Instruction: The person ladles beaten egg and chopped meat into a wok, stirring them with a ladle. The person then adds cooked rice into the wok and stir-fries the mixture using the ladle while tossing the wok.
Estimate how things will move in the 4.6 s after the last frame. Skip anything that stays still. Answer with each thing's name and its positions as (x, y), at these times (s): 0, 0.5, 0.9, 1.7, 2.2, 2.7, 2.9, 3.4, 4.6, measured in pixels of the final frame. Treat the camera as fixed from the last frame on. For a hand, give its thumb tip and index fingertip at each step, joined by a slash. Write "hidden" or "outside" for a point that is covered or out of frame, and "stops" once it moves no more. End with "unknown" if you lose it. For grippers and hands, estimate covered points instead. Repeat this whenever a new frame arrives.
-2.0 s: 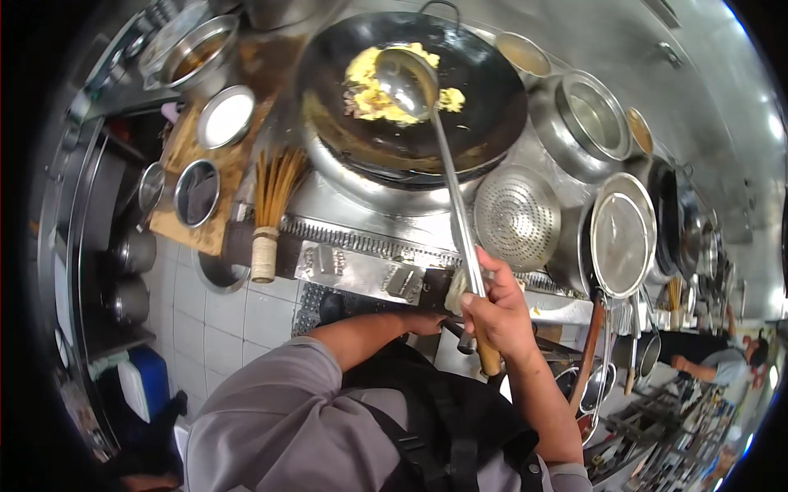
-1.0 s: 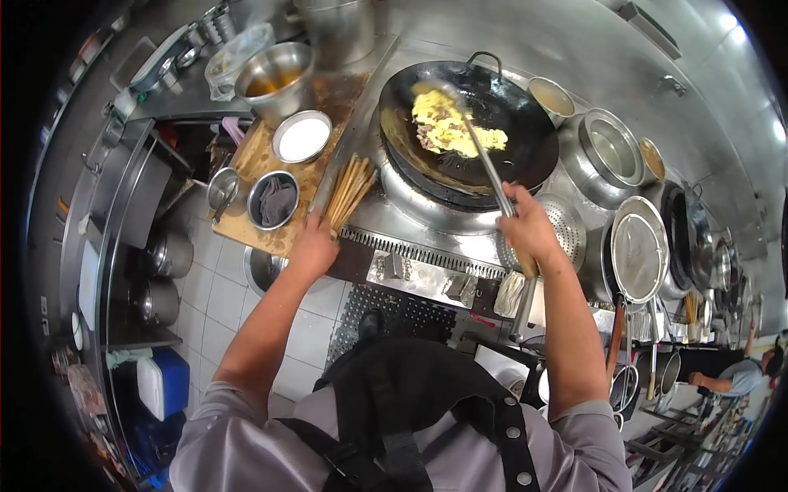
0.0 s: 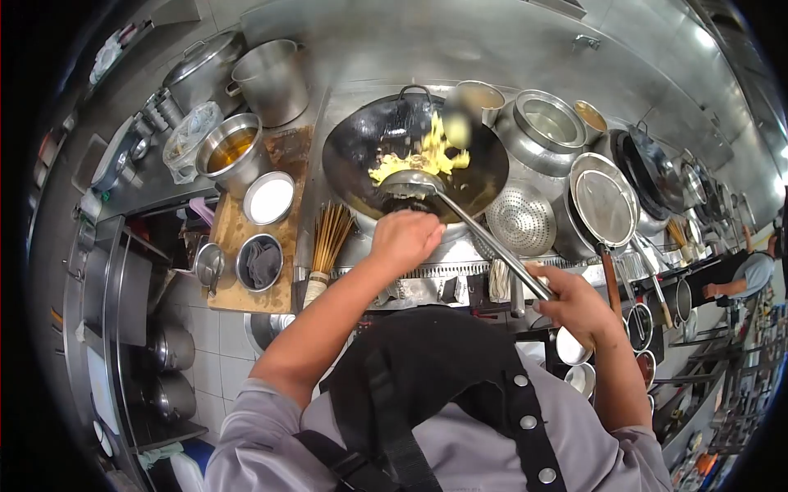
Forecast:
long steel ladle with wooden handle: (478, 231) (480, 227) (508, 191) (432, 188) (449, 189) (485, 213) (485, 205) (469, 204) (537, 293)
left hand: (442, 226)/(429, 232) (433, 223)/(420, 228) (435, 230)/(424, 232) (318, 291)/(310, 268) (397, 236)/(393, 218) (448, 204)/(429, 217) (443, 209)/(428, 218) (436, 220)/(419, 227) (435, 249)/(417, 255)
right hand: (540, 305)/(530, 269) (547, 292)/(535, 253) (515, 258)/(518, 226) (446, 221)/(446, 208) (472, 217)/(467, 206) (543, 262)/(528, 233) (535, 256)/(524, 225) (510, 269)/(504, 236) (522, 349)/(540, 325)

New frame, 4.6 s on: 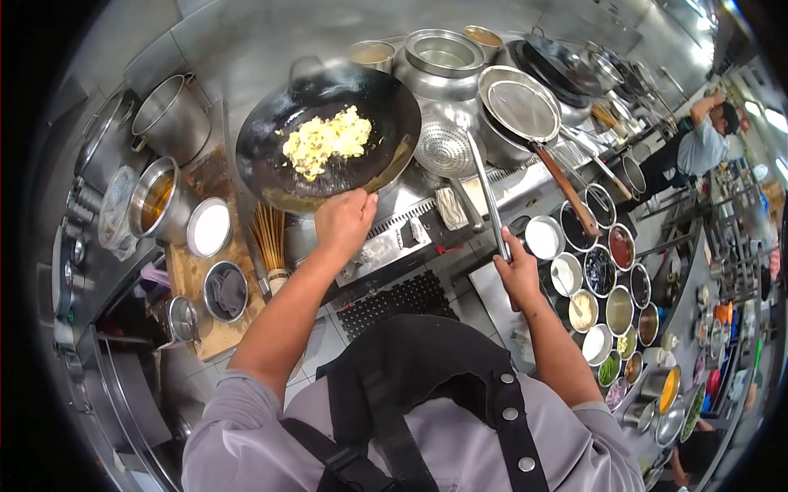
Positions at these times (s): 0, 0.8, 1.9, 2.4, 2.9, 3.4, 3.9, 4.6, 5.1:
black wok: (329, 138) (377, 204) stops
long steel ladle with wooden handle: (489, 203) (484, 228) stops
steel rice bowl: hidden (615, 476) (616, 434) (568, 365) (402, 209) (378, 193) (630, 410) (638, 459) (638, 459)
large white plate: hidden (611, 475) (611, 475) (611, 475) (611, 475) (611, 475) (602, 479) (585, 482) (585, 482)
left hand: (376, 195)/(361, 207) (562, 403)/(564, 396) (595, 417)/(595, 417) (524, 370)/(525, 366) (360, 210)/(357, 207) (352, 185)/(310, 185) (623, 418)/(627, 412) (612, 458)/(609, 456) (609, 451)/(610, 450)
right hand: (497, 257)/(504, 229) (575, 476)/(580, 467) outside (564, 428)/(566, 424) (526, 391)/(531, 384) (561, 459)/(564, 455) (596, 479)/(592, 481) outside outside

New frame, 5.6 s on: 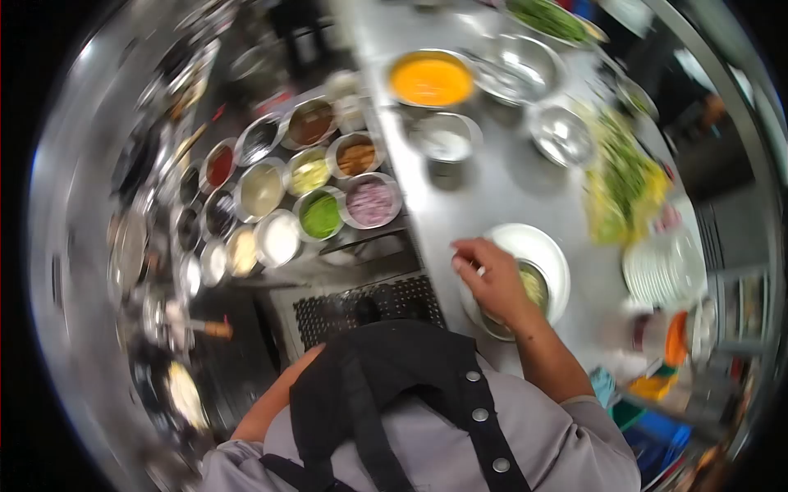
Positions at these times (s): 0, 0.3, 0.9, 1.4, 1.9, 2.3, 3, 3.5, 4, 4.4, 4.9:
black wok: (176, 396) (176, 396) (175, 408) (142, 399) (141, 396) (144, 400) (144, 401) (144, 400) (147, 405) (155, 409) (152, 408)
long steel ladle with wooden handle: (193, 325) (193, 325) (193, 325) (178, 323) (123, 330) (145, 389) (137, 374) (133, 386) (144, 388) stops
left hand: (334, 350)/(332, 354) (242, 402)/(240, 405) (192, 410)/(196, 417) (150, 404)/(153, 408) (147, 399)/(155, 407) (147, 403)/(154, 409) (148, 405)/(154, 411) (148, 405)/(155, 410) (145, 408)/(156, 415) (162, 415)/(172, 423) (159, 415)/(168, 422)
right hand: (458, 264)/(457, 247) (316, 337)/(307, 323) (319, 352)/(321, 347) (207, 321)/(218, 323) (149, 340)/(136, 328) (146, 392)/(142, 385) (137, 381)/(135, 373) (138, 392)/(135, 386) (141, 380)/(136, 378) stops

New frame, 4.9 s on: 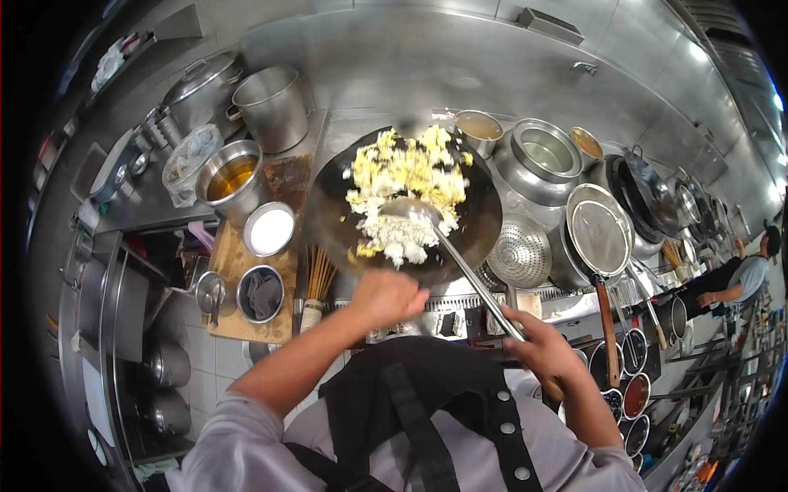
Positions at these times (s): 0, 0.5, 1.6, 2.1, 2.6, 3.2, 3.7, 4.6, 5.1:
black wok: (406, 209) (408, 199) (407, 211) (403, 181) (401, 179) (401, 176) (400, 178) (404, 188) (404, 199)
long steel ladle with wooden handle: (472, 280) (471, 296) (461, 255) (479, 187) (465, 120) (441, 111) (470, 142) (450, 165) (453, 141)
left hand: (425, 294)/(405, 296) (428, 273)/(408, 277) (426, 301)/(407, 304) (426, 237)/(408, 242) (423, 237)/(407, 241) (424, 236)/(406, 241) (422, 237)/(404, 242) (429, 269)/(410, 273) (429, 288)/(409, 292)
right hand: (506, 337)/(502, 301) (507, 350)/(502, 316) (486, 312)/(484, 281) (499, 154)/(506, 154) (497, 21)/(506, 29) (443, 34)/(457, 40) (514, 75)/(525, 81) (481, 64)/(493, 66) (467, 63)/(478, 66)

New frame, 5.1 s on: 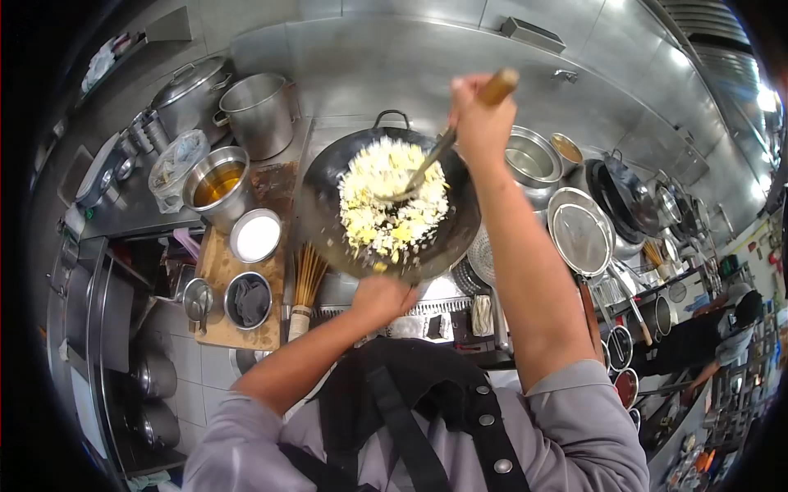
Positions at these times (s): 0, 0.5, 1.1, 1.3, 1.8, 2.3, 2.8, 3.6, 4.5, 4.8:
black wok: (390, 204) (383, 229) (369, 212) (369, 231) (366, 232) (385, 208) (388, 200) (395, 181) (392, 190) (406, 183)
long steel ladle with wooden handle: (440, 148) (460, 129) (432, 183) (454, 140) (465, 143) (469, 158) (431, 183) (425, 244) stops
left hand: (416, 290)/(396, 294) (413, 312)/(390, 315) (413, 281)/(395, 286) (408, 327)/(396, 326) (406, 317)/(391, 317) (415, 287)/(392, 290) (419, 275)/(399, 280) (406, 248)/(394, 246) stops
right hand: (455, 74)/(465, 76) (479, 39)/(492, 42) (429, 87)/(441, 80) (475, 51)/(481, 51) (506, 46)/(499, 47) (481, 52)/(490, 51) (440, 99)/(453, 100) (446, 325)/(446, 312) (461, 335)/(462, 330) (476, 348)/(476, 346)

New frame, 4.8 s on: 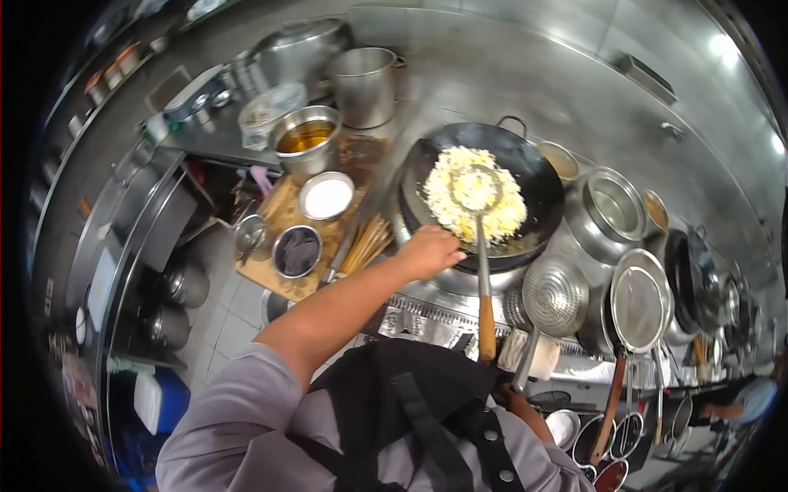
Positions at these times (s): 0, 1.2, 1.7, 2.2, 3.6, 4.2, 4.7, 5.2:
black wok: (483, 192) (486, 191) (487, 191) (487, 192) (464, 205) (456, 217) (464, 204) (460, 203)
long steel ladle with wooden handle: (483, 258) (483, 258) (483, 258) (483, 258) (517, 172) (561, 153) (526, 189) (509, 178)
left hand: (462, 254)/(450, 249) (465, 255)/(449, 251) (464, 255)/(448, 250) (464, 255)/(449, 250) (456, 304)/(436, 302) (444, 318)/(423, 311) (460, 286)/(440, 285) (456, 297)/(435, 293)
right hand: (496, 379)/(497, 377) (491, 375)/(490, 373) (501, 371)/(490, 374) (486, 385)/(493, 382) (541, 94)/(551, 98) (577, 51)/(588, 60) (541, 84)/(552, 85) (525, 96)/(542, 94)

